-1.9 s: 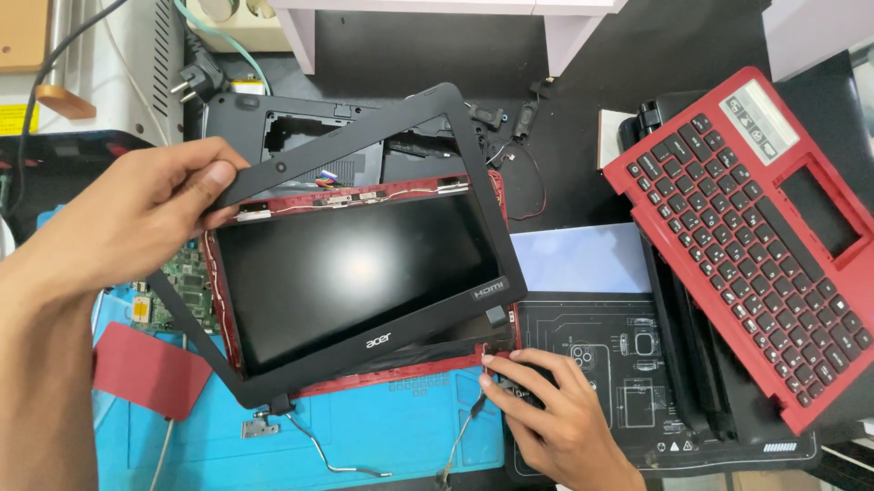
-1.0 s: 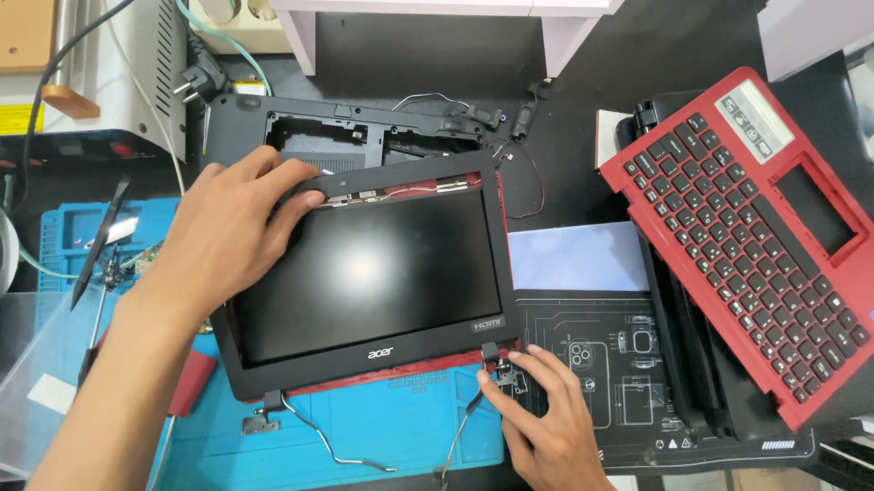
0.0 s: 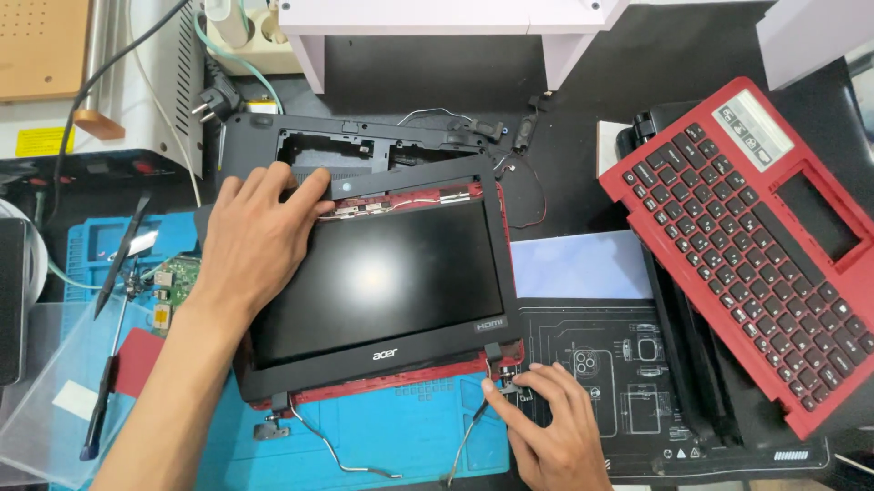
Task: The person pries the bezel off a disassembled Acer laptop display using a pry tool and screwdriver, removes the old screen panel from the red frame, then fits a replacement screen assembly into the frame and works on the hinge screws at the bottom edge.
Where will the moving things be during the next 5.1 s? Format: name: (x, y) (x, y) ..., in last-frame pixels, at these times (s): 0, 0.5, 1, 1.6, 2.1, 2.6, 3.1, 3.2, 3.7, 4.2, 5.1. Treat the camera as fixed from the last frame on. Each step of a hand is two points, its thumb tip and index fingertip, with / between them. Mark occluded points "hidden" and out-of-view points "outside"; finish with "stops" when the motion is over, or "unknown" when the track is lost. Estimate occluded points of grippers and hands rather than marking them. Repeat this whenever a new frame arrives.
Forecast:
black Acer screen bezel: (384, 355) (383, 376) (390, 370) (334, 389) (345, 386) (362, 370) (345, 374) (333, 375) (375, 371) (382, 372) (383, 371)
left hand: (326, 206)/(323, 176) (325, 207)/(322, 181) (340, 223)/(336, 186) (468, 398)/(484, 342) (446, 391)/(484, 355) (442, 384)/(473, 345) (416, 393)/(428, 338) (402, 396)/(412, 342) (260, 442)/(250, 372) (239, 437)/(245, 368) (279, 462)/(284, 423)

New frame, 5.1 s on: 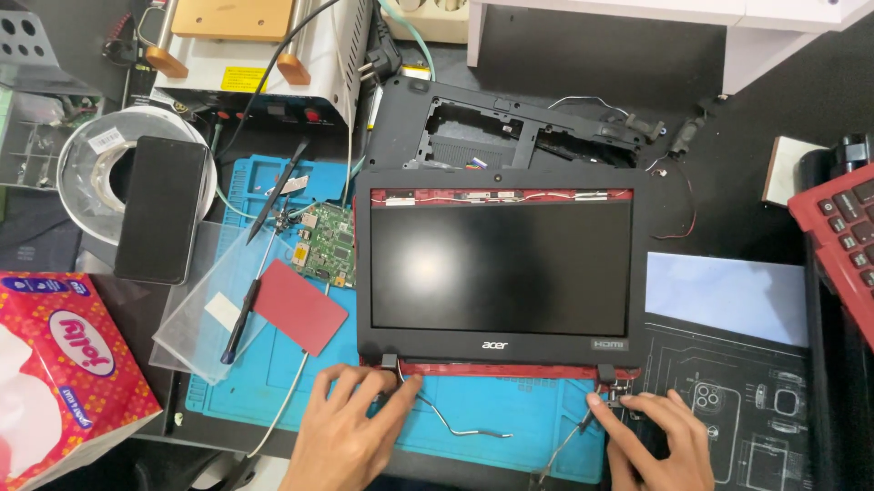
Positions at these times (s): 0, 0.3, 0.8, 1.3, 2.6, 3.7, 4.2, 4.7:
left hand: (402, 410)/(415, 376) (392, 415)/(402, 390) (412, 406)/(408, 392) (419, 420)/(418, 392) (525, 434)/(520, 401) (627, 425)/(609, 389) (603, 394)/(600, 385) (603, 407)/(608, 378)
right hand: (613, 430)/(593, 406) (615, 433)/(594, 407) (613, 430)/(594, 405) (626, 427)/(606, 398) (613, 407)/(619, 392) (630, 412)/(632, 389) (628, 408)/(629, 384) (630, 408)/(636, 387)

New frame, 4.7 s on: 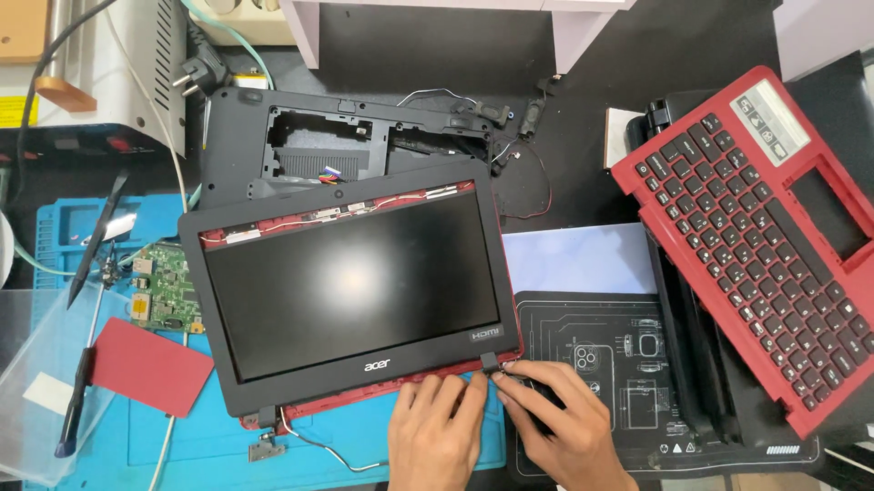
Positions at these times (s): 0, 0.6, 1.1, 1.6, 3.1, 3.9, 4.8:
black Acer screen bezel: (377, 366) (377, 366) (377, 366) (411, 357) (395, 363) (394, 365) (398, 374)
left hand: (479, 398)/(478, 370) (475, 408)/(483, 374) (484, 408)/(482, 385) (385, 390)/(378, 347) (271, 439)/(253, 403) (273, 443)/(283, 416) (274, 440)/(287, 415)
right hand: (503, 394)/(502, 373) (507, 399)/(500, 374) (502, 406)/(498, 377) (486, 390)/(493, 375) (495, 398)/(492, 375) (477, 339)/(516, 296) (518, 330)/(529, 315)

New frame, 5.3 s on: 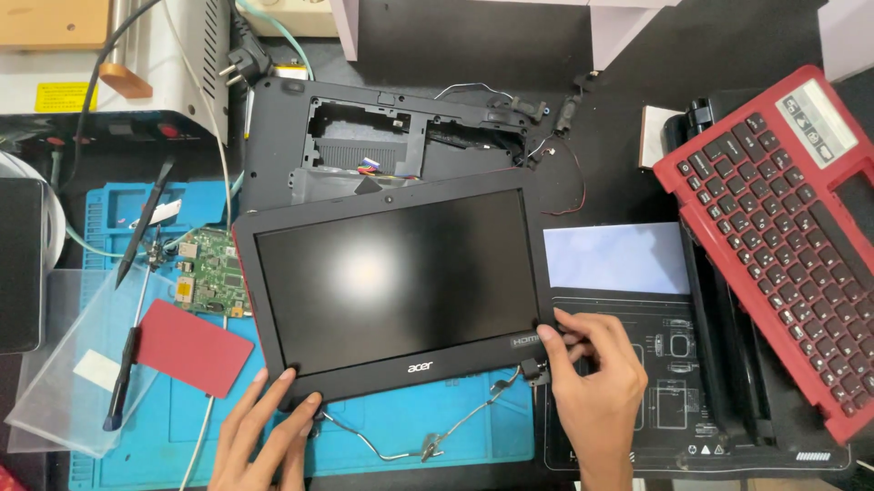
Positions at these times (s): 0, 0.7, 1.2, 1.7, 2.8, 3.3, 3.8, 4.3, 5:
left hand: (303, 423)/(314, 399) (304, 419)/(311, 397) (306, 422)/(313, 399) (512, 402)/(501, 375) (509, 404)/(517, 372) (505, 410)/(518, 373) (505, 405)/(512, 373) stops
right hand: (548, 327)/(562, 307) (546, 324)/(559, 316) (546, 325)/(560, 316) (547, 324)/(557, 316) (553, 320)/(557, 315) (553, 320)/(559, 315) (556, 319)/(557, 317) (554, 318)/(555, 315) (519, 351)/(551, 294)

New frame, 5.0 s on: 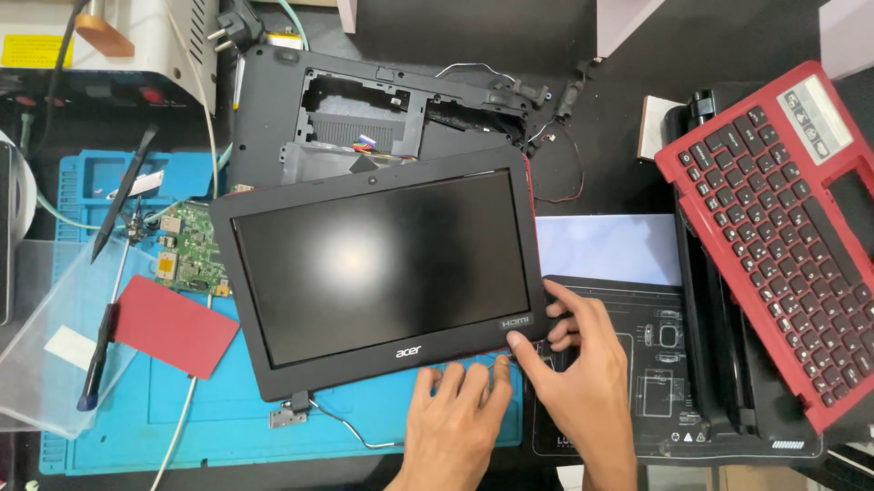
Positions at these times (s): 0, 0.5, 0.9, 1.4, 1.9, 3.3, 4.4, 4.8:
red laptop lid with screen panel, hinges and cables: (382, 269) (383, 267) (384, 265) (389, 265) (392, 263) (401, 260) (412, 261) (412, 255)
left hand: (493, 401)/(503, 360) (490, 413)/(494, 369) (488, 413)/(488, 369) (293, 349)/(265, 316) (255, 324)/(229, 307) (221, 186)/(227, 174) (243, 163)/(260, 171) (290, 157)/(296, 158)
right hand: (511, 342)/(547, 286) (485, 344)/(510, 282) (481, 361)/(476, 324) (482, 360)/(479, 323) (481, 364)/(479, 324) (547, 237)/(545, 232) (382, 168)/(393, 163) (379, 161)/(391, 159)

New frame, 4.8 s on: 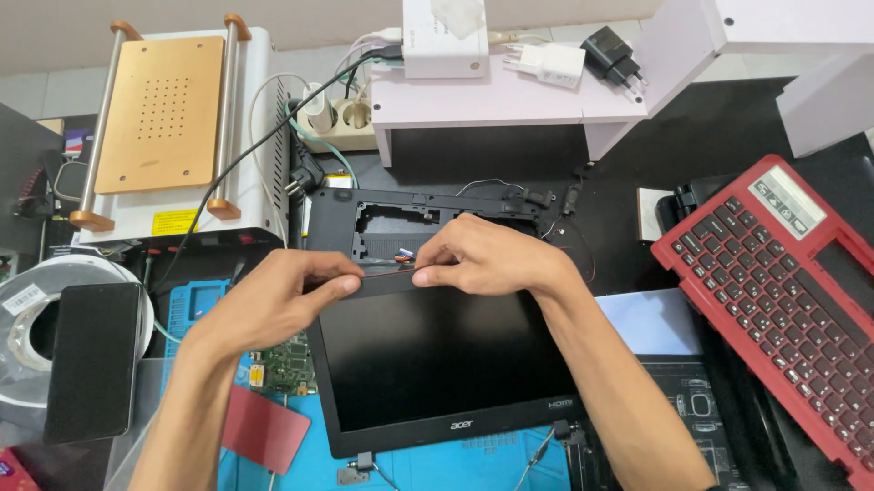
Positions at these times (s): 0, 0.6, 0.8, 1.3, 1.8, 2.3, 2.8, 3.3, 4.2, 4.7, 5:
red laptop lid with screen panel, hinges and cables: (448, 352) (457, 352) (458, 352) (458, 351) (459, 353) (458, 354) (462, 354) (459, 350) (447, 351) (435, 342) (434, 341)
left hand: (354, 286)/(356, 285) (398, 283)/(394, 282) (406, 281)/(395, 280) (422, 273)/(412, 275) (451, 279)/(431, 282) (459, 281)/(438, 284) (491, 280)/(472, 282) (522, 272)/(500, 277) (559, 272)/(535, 272) (544, 255)/(520, 259) (539, 253)/(518, 257)
right hand: (419, 284)/(425, 278) (445, 280)/(449, 277) (447, 279)/(451, 275) (477, 271)/(476, 273) (463, 275)/(468, 273) (507, 277)/(504, 274) (540, 275)/(537, 276) (551, 265)/(546, 279) (553, 331)/(560, 339) (550, 383)/(572, 402) (550, 403)/(561, 415)

